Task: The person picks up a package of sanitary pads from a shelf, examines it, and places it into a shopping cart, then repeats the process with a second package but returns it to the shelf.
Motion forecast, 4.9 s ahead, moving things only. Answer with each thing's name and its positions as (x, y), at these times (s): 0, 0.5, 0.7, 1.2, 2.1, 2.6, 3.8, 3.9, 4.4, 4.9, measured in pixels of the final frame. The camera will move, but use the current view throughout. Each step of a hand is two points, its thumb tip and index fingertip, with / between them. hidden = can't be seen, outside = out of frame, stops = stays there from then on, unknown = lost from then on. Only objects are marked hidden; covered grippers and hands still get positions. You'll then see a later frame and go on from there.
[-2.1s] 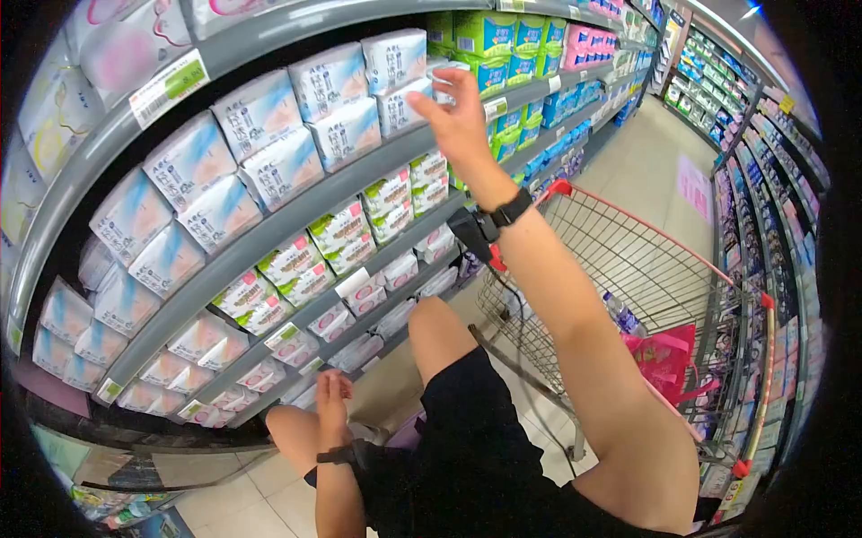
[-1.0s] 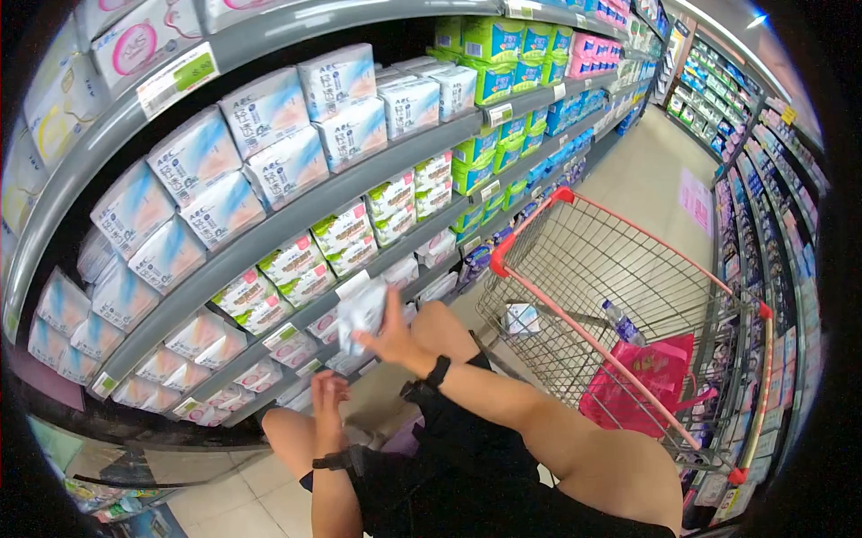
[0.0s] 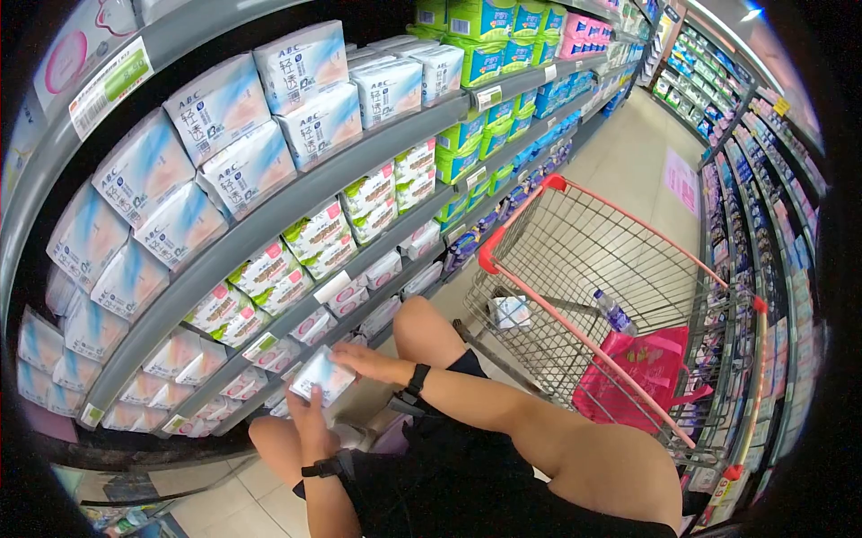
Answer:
left hand: (316, 387)/(297, 372) (304, 388)/(297, 378) (304, 387)/(298, 378) (311, 395)/(298, 377) (312, 390)/(300, 377) (295, 389)/(300, 379) (309, 394)/(291, 377) (315, 396)/(291, 377) (326, 396)/(301, 374) (309, 391)/(304, 379)
right hand: (330, 356)/(328, 361) (331, 366)/(330, 359) (332, 367)/(328, 355) (332, 368)/(330, 353) (332, 374)/(325, 355) (332, 376)/(324, 348) (334, 380)/(323, 347) (332, 376)/(324, 346) (332, 363)/(334, 377) (339, 383)/(324, 358)

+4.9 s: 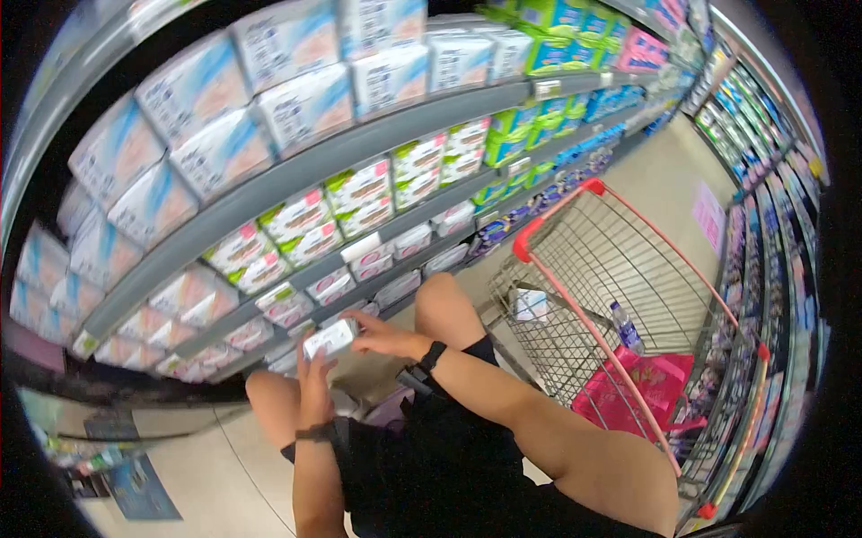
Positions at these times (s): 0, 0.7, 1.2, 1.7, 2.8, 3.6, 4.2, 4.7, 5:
white and blue sanitary pad pack: (330, 339) (334, 340) (333, 339) (336, 337) (334, 339) (334, 341) (334, 339) (520, 237) (579, 240)
left hand: (319, 350)/(315, 338) (334, 360)/(313, 335) (336, 354)/(317, 332) (335, 359)/(314, 335) (336, 353)/(315, 330) (314, 346)/(313, 337) (333, 353)/(312, 334) (311, 350)/(320, 351) (318, 346)/(323, 348)
right hand: (351, 347)/(339, 319) (352, 337)/(341, 312) (353, 341)/(337, 307) (353, 320)/(343, 321) (346, 317)/(345, 326) (345, 335)/(342, 307) (346, 319)/(337, 325) (496, 243)/(481, 231) (557, 232)/(553, 219)

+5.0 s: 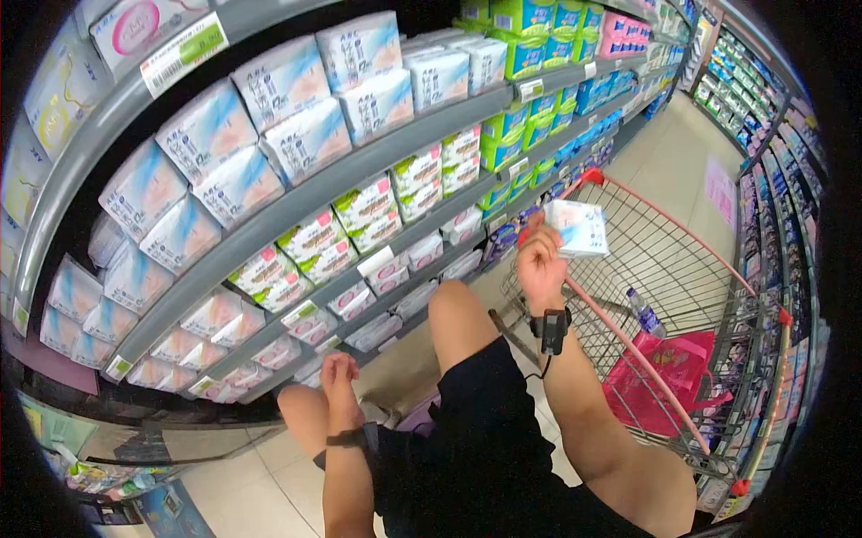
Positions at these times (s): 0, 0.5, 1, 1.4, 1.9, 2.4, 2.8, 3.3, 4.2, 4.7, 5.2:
white and blue sanitary pad pack: (576, 229) hidden hidden hidden hidden hidden hidden hidden (568, 329) stops
white and blue sanitary pad pack: (360, 51) (360, 51) (364, 50) (391, 32) (367, 319) (355, 347) (356, 341) (360, 349) stops
left hand: (342, 356)/(346, 358) (349, 357)/(352, 359) (350, 364)/(353, 366) (350, 367)/(353, 369) (349, 362)/(352, 350) (354, 360)/(342, 347) (319, 356)/(336, 349) (352, 371)/(327, 346) (358, 361)/(340, 347) (360, 364)/(335, 346) (332, 359)/(337, 354)
right hand: (554, 224)/(548, 213) (580, 142)/(536, 132) (341, 81)/(392, 4) (364, 45)/outside (356, 345)/(364, 280) (363, 354)/(352, 331) (366, 347)/(356, 324) (376, 339)/(362, 321) (368, 329)/(361, 327) (362, 330)/(361, 333) (369, 356)/(354, 320)

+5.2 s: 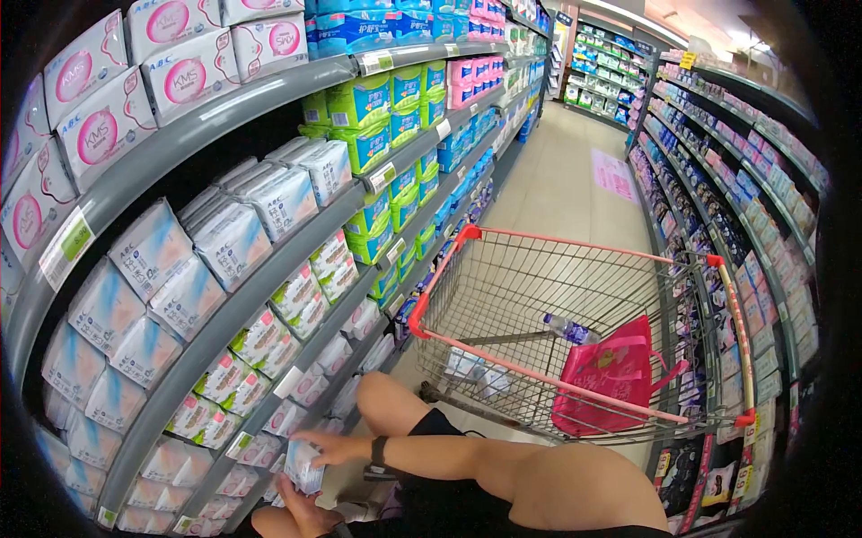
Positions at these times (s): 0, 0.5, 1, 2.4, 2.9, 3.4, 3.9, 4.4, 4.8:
white and blue sanitary pad pack: (304, 464) (302, 470) (302, 469) (308, 467) (302, 464) (307, 433) (450, 276) hidden hidden
left hand: (283, 478)/(287, 471) (297, 476)/(274, 469) (279, 476)/(298, 468) (291, 477)/(289, 465) (308, 477)/(276, 463) (312, 478)/(288, 463) (348, 480)/(341, 470) stops
right hand: (314, 466)/(290, 439) (306, 470)/(297, 450) (304, 467)/(291, 449) (309, 470)/(292, 453) (303, 462)/(296, 440) (318, 428)/(300, 403) (460, 283)/(413, 276) (431, 243)/(386, 262) (169, 291)/(156, 223)

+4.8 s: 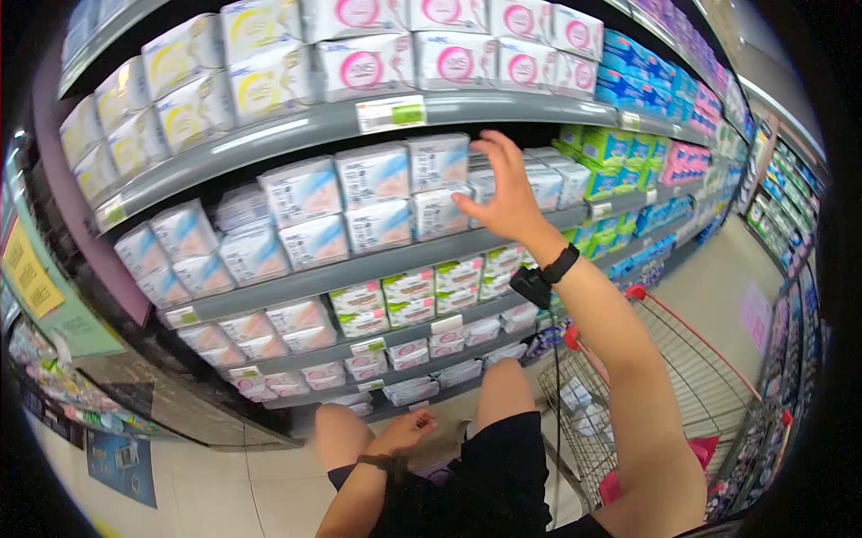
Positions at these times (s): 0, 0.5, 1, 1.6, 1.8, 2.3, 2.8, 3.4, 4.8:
white and blue sanitary pad pack: (439, 161) (440, 162) (488, 288) (412, 390) (417, 388) (409, 390) stops
left hand: (434, 425)/(433, 417) (428, 432)/(426, 424) (428, 415)/(429, 412) (411, 393)/(404, 385) (419, 400)/(404, 380) (414, 396)/(396, 379) (414, 398)/(394, 374) (404, 390)/(390, 377) (408, 394)/(390, 381)
right hand: (459, 194)/(478, 146) (441, 176)/(456, 141) (515, 276)/(513, 252) (426, 387)/(421, 371) (424, 389)/(421, 365) (429, 389)/(419, 368) (427, 392)/(426, 366) (423, 389)/(419, 372) (426, 384)/(421, 374)

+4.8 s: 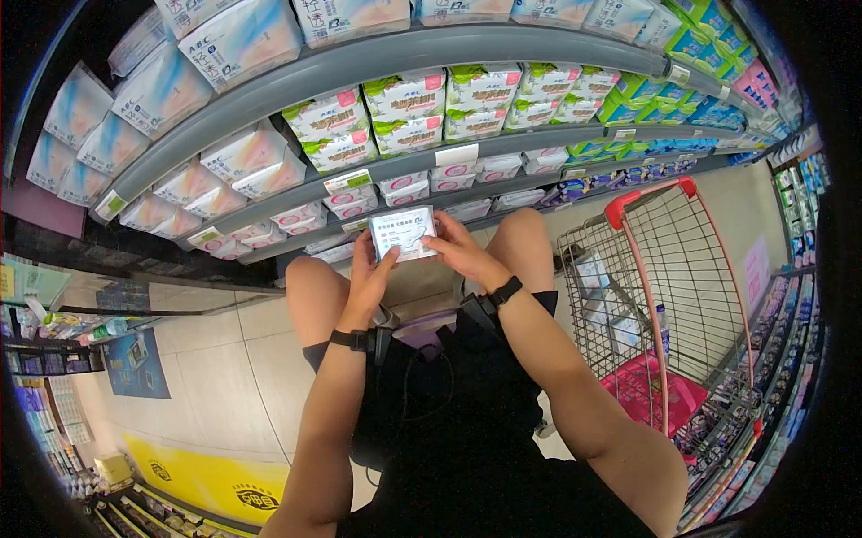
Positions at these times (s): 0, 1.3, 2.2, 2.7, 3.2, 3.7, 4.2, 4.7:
left hand: (398, 250)/(377, 229) (380, 241)/(373, 233) (359, 237)/(369, 234) (372, 238)/(373, 228) (382, 246)/(378, 231) (391, 254)/(386, 240) stops
right hand: (423, 237)/(418, 220) (426, 230)/(420, 224) (427, 230)/(420, 218) (434, 224)/(428, 209) (438, 225)/(427, 208) (442, 223)/(429, 208) (437, 239)/(428, 221) (434, 234)/(427, 217)

